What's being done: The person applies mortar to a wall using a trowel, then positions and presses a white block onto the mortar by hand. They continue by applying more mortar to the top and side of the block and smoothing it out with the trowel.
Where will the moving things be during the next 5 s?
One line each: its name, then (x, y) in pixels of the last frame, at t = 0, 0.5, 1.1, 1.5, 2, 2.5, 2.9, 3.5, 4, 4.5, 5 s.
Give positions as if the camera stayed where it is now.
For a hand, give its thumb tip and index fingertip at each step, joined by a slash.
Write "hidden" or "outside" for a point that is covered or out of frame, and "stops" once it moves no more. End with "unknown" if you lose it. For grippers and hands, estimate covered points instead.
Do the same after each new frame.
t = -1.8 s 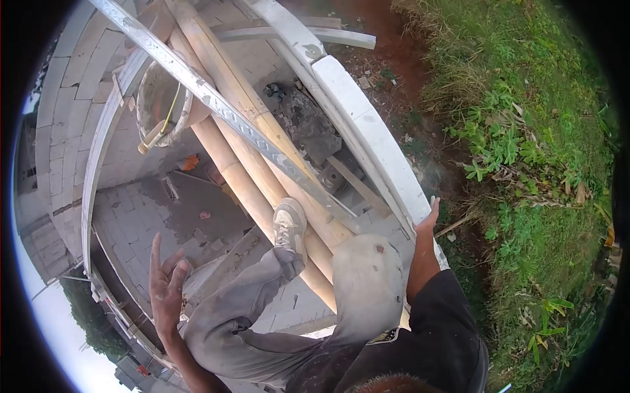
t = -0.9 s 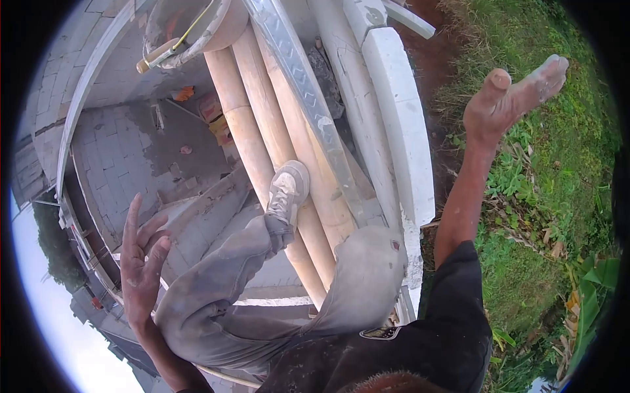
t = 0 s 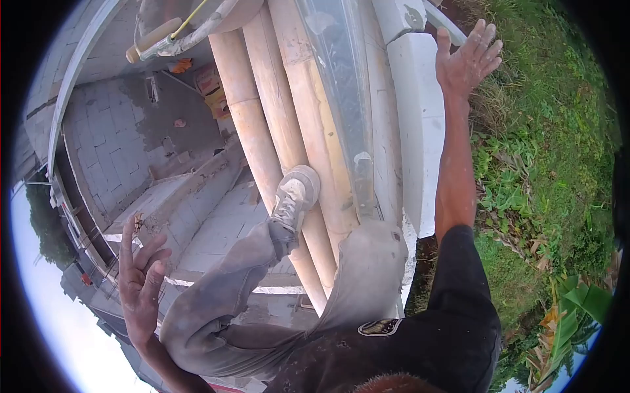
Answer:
left hand: (162, 262)/(132, 220) (171, 272)/(134, 219) (182, 294)/(136, 236) (202, 290)/(154, 229) (231, 296)/(178, 227) (263, 304)/(209, 236) (309, 301)/(271, 229) (316, 279)/(299, 206) (293, 265)/(275, 193) (266, 233)/(239, 160) (248, 219)/(221, 145)
right hand: (437, 31)/(481, 23) (452, 47)/(492, 38) (420, 90)/(456, 76) (419, 180)/(430, 158) (417, 177)/(422, 156) (415, 187)/(427, 164) (418, 220)/(428, 201) (424, 220)/(426, 202) (419, 221)/(424, 202) (413, 216)/(425, 200) (412, 215)/(425, 201)

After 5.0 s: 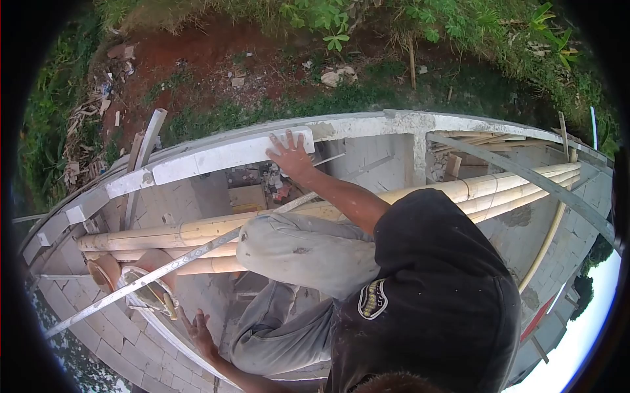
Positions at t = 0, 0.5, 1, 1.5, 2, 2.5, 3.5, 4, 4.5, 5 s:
left hand: (197, 312)/(180, 307) (313, 392)/(311, 354) outside outside (196, 347)/(167, 344) (209, 328)/(181, 319) (212, 329)/(189, 318) (214, 329)/(190, 319) (213, 330)/(188, 320) (173, 349)/(168, 334)
right hand: (284, 160)/(268, 150) (283, 161)/(268, 152) (278, 172)/(260, 160) (290, 150)/(270, 148) (288, 152)/(268, 149) (287, 150)/(267, 148) (291, 156)/(267, 147) (287, 149)/(266, 146) (239, 201)/(215, 186) (195, 230)/(162, 231)

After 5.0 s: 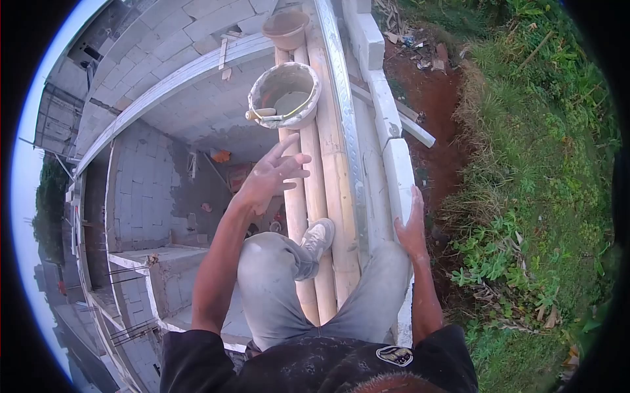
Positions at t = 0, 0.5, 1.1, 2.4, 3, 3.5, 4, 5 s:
mortar bucket with yellow handle: (285, 95) (285, 95) (285, 126) (296, 180) (300, 192) (300, 188) (296, 179) (298, 163)
wooden-handled trowel: (264, 113) (264, 113) (264, 113) (301, 195) (313, 197) (317, 199) (295, 202) (312, 176)
left hand: (300, 156)/(294, 139) (254, 108)/(266, 113) (271, 72)/(274, 84) (242, 163)/(253, 168) (269, 165)/(270, 175) (262, 166)/(264, 176) (253, 160)/(258, 173) (256, 139)/(267, 147)
right hand: (404, 215)/(415, 187) (390, 218)/(410, 192) (385, 213)/(399, 188) (309, 209)/(316, 200) (323, 221)/(322, 203) (323, 222)/(329, 214) (301, 229)/(308, 218) (331, 202)/(333, 204)

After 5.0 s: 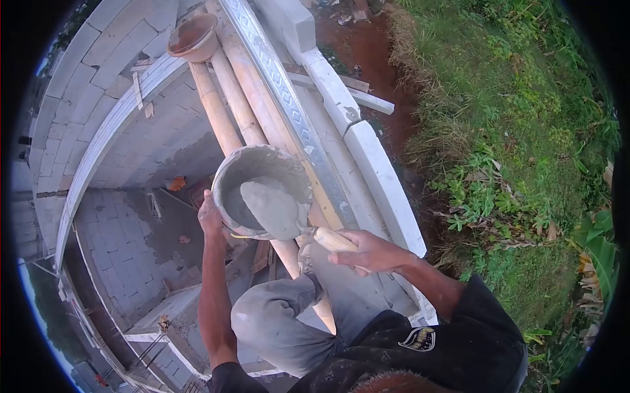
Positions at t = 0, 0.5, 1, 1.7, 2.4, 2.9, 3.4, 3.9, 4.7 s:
mortar bucket with yellow handle: (262, 192) (269, 186) (269, 183) (273, 186) (273, 188) (272, 190) (265, 208) (267, 216) (254, 195)
wooden-handled trowel: (290, 221) (345, 60) (323, 68) (348, 103) (365, 119) (388, 165) (290, 206) (282, 226) (265, 215)
left hand: (207, 191)/(223, 192) (218, 178)/(233, 189) (227, 181)/(239, 193) (227, 180)/(238, 193) (225, 185)/(238, 199) (226, 187)/(238, 201) (216, 226)/(230, 232) (225, 206)/(229, 220) (195, 194)/(211, 197)
right hand: (331, 260)/(329, 249) (361, 74)/(362, 83) (326, 86)/(332, 79) (350, 134)/(358, 116) (362, 155)/(369, 134) (411, 227)/(409, 213) (307, 231)/(307, 216) (296, 245)/(296, 229) (285, 233)/(287, 218)

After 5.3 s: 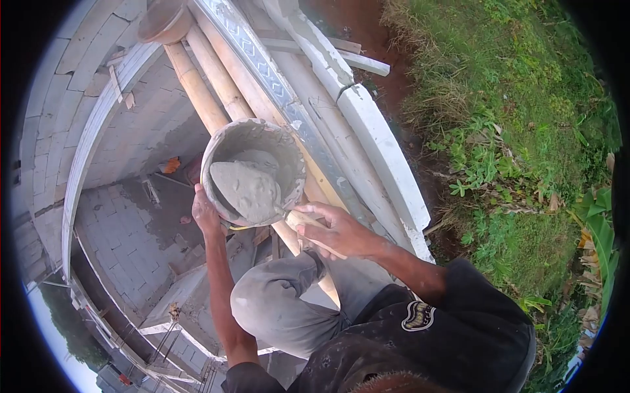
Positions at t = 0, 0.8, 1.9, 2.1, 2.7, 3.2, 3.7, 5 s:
mortar bucket with yellow handle: (253, 172) (253, 171) (255, 173) (256, 173) (254, 173) (258, 198) (237, 193) (252, 171)
wooden-handled trowel: (268, 202) (355, 75) (391, 148) (395, 158) (408, 157) (280, 183) (273, 195) (411, 150)
left hand: (198, 186)/(211, 182) (198, 187)/(214, 191) (200, 188)/(215, 188) (201, 188)/(217, 190) (200, 189)/(216, 191) (203, 227)/(218, 226) (185, 199)/(197, 212) (193, 175)/(209, 178)
right hand: (299, 228)/(295, 211) (358, 95)/(366, 81) (394, 178)/(403, 163) (394, 188)/(402, 172) (403, 198)/(415, 181) (304, 212)/(294, 189) (294, 219)/(289, 195) (419, 185)/(423, 167)

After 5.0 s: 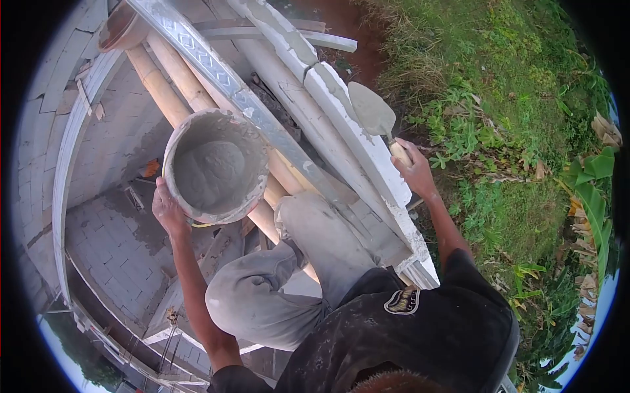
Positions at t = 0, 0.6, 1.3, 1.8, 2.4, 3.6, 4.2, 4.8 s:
wooden-handled trowel: (381, 125) (323, 66) (293, 37) (287, 17) (329, 30) (242, 193) (372, 135) (372, 135)
right hand: (393, 161)/(397, 141) (333, 90)/(333, 73) (304, 53)/(301, 46) (297, 38)/(295, 31) (332, 79)/(343, 61) (270, 219)/(266, 198) (376, 167)/(383, 149) (376, 162)/(382, 146)

